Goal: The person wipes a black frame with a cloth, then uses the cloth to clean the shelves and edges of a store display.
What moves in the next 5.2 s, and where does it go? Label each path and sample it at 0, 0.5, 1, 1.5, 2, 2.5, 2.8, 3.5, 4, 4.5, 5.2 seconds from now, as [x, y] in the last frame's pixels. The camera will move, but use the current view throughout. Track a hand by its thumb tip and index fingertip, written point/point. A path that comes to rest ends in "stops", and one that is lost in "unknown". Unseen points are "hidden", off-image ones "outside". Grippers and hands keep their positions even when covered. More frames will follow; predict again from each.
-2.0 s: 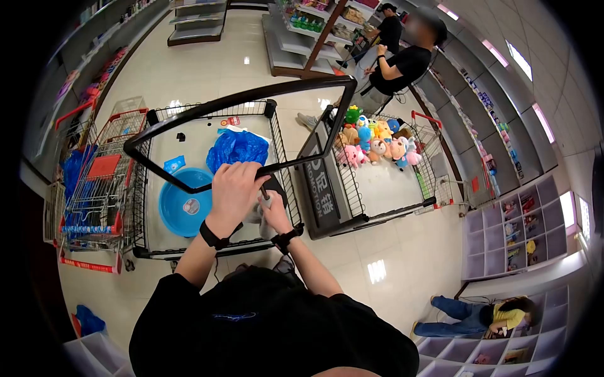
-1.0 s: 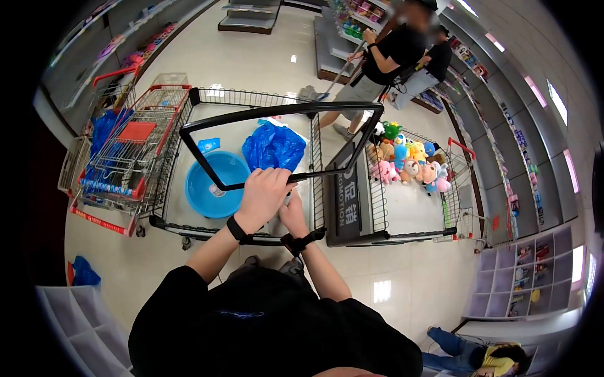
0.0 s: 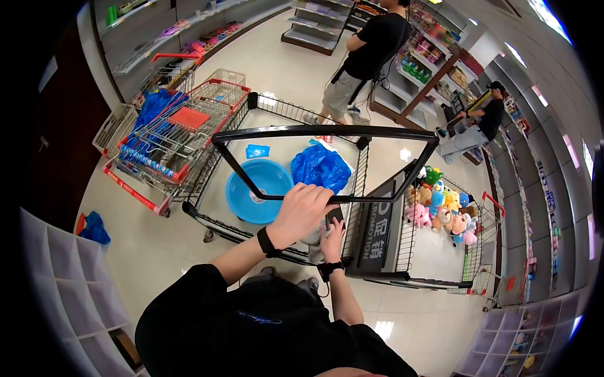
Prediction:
black sign frame with rod: [324, 164] [330, 165] [336, 173] [326, 161] [324, 154] [337, 181] [347, 190] [349, 214] [347, 218] [375, 156] [191, 159]
left hand: [332, 208]/[327, 198] [330, 206]/[324, 200] [330, 213]/[324, 206] [331, 206]/[326, 197] [332, 202]/[328, 192] [336, 216]/[332, 209] [338, 220]/[334, 213] [339, 235]/[338, 229] [338, 235]/[337, 230] [372, 218]/[376, 205] [300, 166]/[289, 157]
right hand: [320, 228]/[324, 228] [313, 218]/[318, 209] [312, 223]/[313, 218] [309, 230]/[315, 226] [312, 228]/[317, 225] [316, 222]/[322, 213] [320, 227]/[323, 220] [321, 237]/[322, 230] [323, 240]/[325, 227] [318, 242]/[321, 236] [334, 246]/[340, 235]

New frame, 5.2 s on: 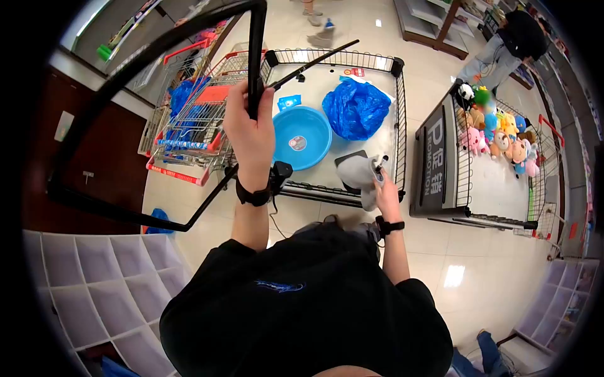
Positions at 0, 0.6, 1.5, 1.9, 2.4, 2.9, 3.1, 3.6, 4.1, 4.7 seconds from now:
black sign frame with rod: [160, 118] [183, 136] [275, 139] [265, 135] [305, 121] [444, 183] [454, 203] [477, 234] [471, 231] [445, 220]
gray cleaning cloth: [361, 176] [364, 175] [348, 179] [358, 183] [389, 212] [460, 285] [465, 300] [472, 304] [463, 296] [472, 284]
left hand: [270, 88]/[258, 84] [263, 126]/[258, 122] [333, 174]/[328, 160] [322, 162]/[319, 155] [363, 175]/[362, 164] [456, 248]/[455, 235] [461, 251]/[461, 245] [479, 268]/[477, 260] [470, 259]/[470, 250] [462, 238]/[461, 230]
right hand: [374, 178]/[379, 166] [388, 185]/[384, 174] [339, 153]/[329, 137] [342, 159]/[349, 158] [366, 190]/[372, 173] [457, 264]/[466, 263] [465, 283]/[472, 282] [472, 288]/[476, 288] [468, 283]/[471, 281] [479, 278]/[485, 276]

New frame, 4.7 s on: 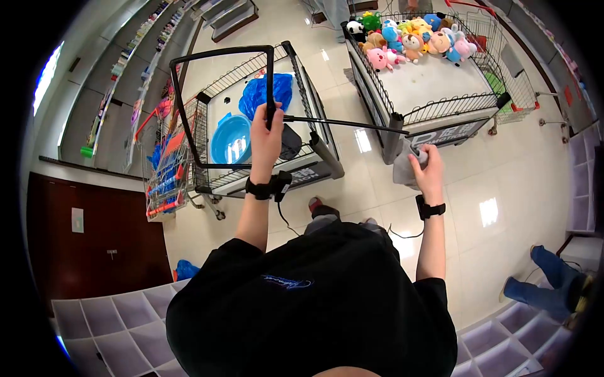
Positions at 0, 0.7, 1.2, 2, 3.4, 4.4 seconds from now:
black sign frame with rod: [226, 107] [260, 103] [235, 114] [272, 109] [303, 96] [279, 106]
gray cleaning cloth: [408, 167] [422, 169] [408, 155] [386, 153] [350, 154] [329, 169]
left hand: [281, 111]/[280, 107] [315, 120]/[314, 115] [295, 118]/[294, 112] [317, 131]/[315, 124] [342, 148]/[333, 134] [301, 147]/[303, 128]
right hand: [411, 156]/[421, 151] [439, 162]/[444, 148] [422, 146]/[425, 132] [398, 137]/[398, 122] [349, 116]/[353, 115] [306, 151]/[311, 138]

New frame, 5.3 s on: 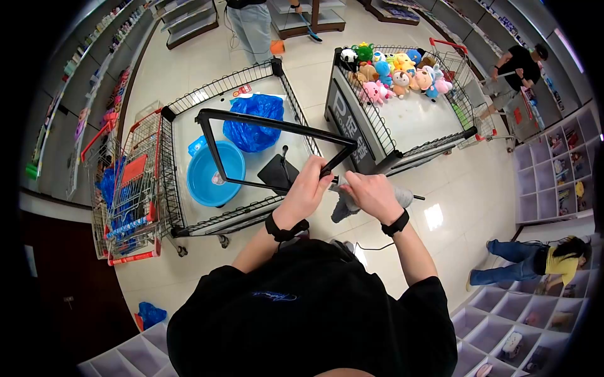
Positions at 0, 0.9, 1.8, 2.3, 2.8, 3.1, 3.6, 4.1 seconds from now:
black sign frame with rod: [274, 154] [221, 119] [189, 139] [196, 151] [230, 117] [188, 120] [138, 168] [128, 236]
gray cleaning cloth: [361, 201] [369, 192] [350, 194] [355, 196] [394, 206] [415, 211] [375, 188] [335, 166]
left hand: [331, 175]/[327, 169] [270, 138]/[270, 140] [240, 154]/[241, 150] [252, 162]/[253, 161] [280, 138]/[282, 139] [238, 128]/[241, 129] [181, 154]/[186, 153] [156, 207]/[159, 205]
right hand: [341, 187]/[354, 183] [360, 179]/[371, 177] [346, 181]/[355, 177] [349, 185]/[358, 179] [404, 196]/[409, 193] [438, 204]/[441, 200] [393, 166]/[397, 163] [337, 135]/[338, 135]

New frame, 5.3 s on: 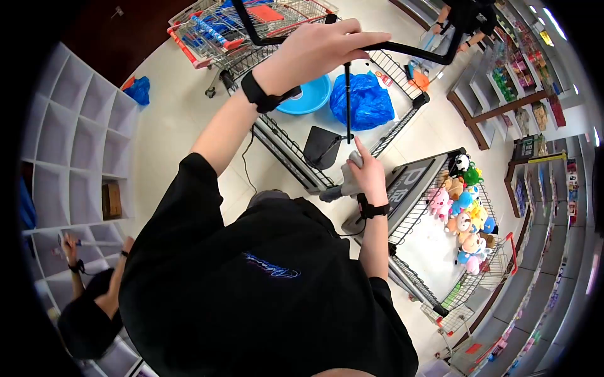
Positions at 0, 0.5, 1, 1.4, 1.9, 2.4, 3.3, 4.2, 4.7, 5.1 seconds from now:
black sign frame with rod: [349, 14] [410, 25] [425, 44] [426, 53] [384, 83] [361, 116] [355, 119] [364, 117] stops
gray cleaning cloth: [345, 181] [339, 177] [336, 177] [337, 176] [335, 173] [335, 172] [320, 164] [324, 179] [312, 154] [318, 160]
left hand: [360, 56]/[386, 36] [382, 66]/[414, 56] [389, 77]/[422, 75] [388, 82]/[422, 83] [360, 126]/[383, 122] [337, 141]/[345, 133] [338, 139]/[345, 135] [309, 174]/[320, 169] [299, 139]/[318, 130] [300, 174]/[316, 164]
right hand: [349, 162]/[356, 137] [339, 159]/[343, 133] [337, 159]/[341, 135] [337, 160]/[341, 136] [336, 159]/[348, 134] [342, 155]/[362, 134] [332, 141]/[337, 146] [338, 169]/[341, 169] [309, 166]/[321, 170] [323, 169]/[335, 167]

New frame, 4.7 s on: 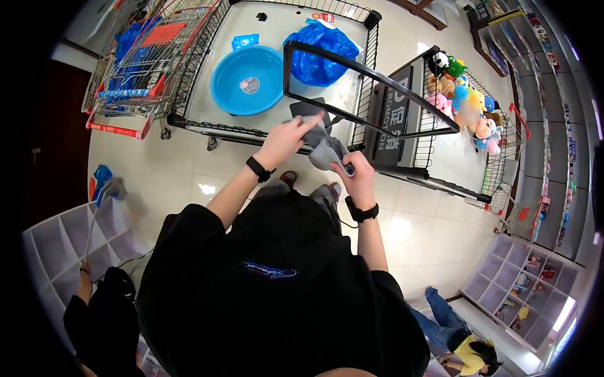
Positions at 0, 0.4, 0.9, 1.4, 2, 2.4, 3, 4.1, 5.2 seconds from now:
black sign frame with rod: [363, 90] [363, 90] [363, 90] [363, 90] [360, 91] [368, 99] [436, 111] [505, 208] [533, 224]
gray cleaning cloth: [327, 150] [335, 152] [330, 145] [331, 131] [336, 120] [339, 126] [346, 131] [367, 143] [362, 144]
black stand base with short post: [310, 115] [310, 115] [310, 115] [310, 115] [308, 116] [309, 114] [317, 100] [354, 105] [384, 153]
left hand: [301, 141]/[315, 122] [328, 176]/[332, 154] [314, 151]/[312, 141] [316, 119]/[308, 110] [340, 134]/[341, 120] [334, 131]/[333, 130] [347, 126]/[350, 122] [367, 141]/[368, 139] [348, 152]/[356, 141]
right hand: [332, 165]/[347, 163] [345, 158]/[355, 149] [346, 176]/[351, 157] [337, 159]/[339, 138] [343, 137]/[343, 127] [333, 124]/[344, 124] [369, 115]/[368, 113] [435, 163]/[429, 163] [450, 169]/[431, 178]

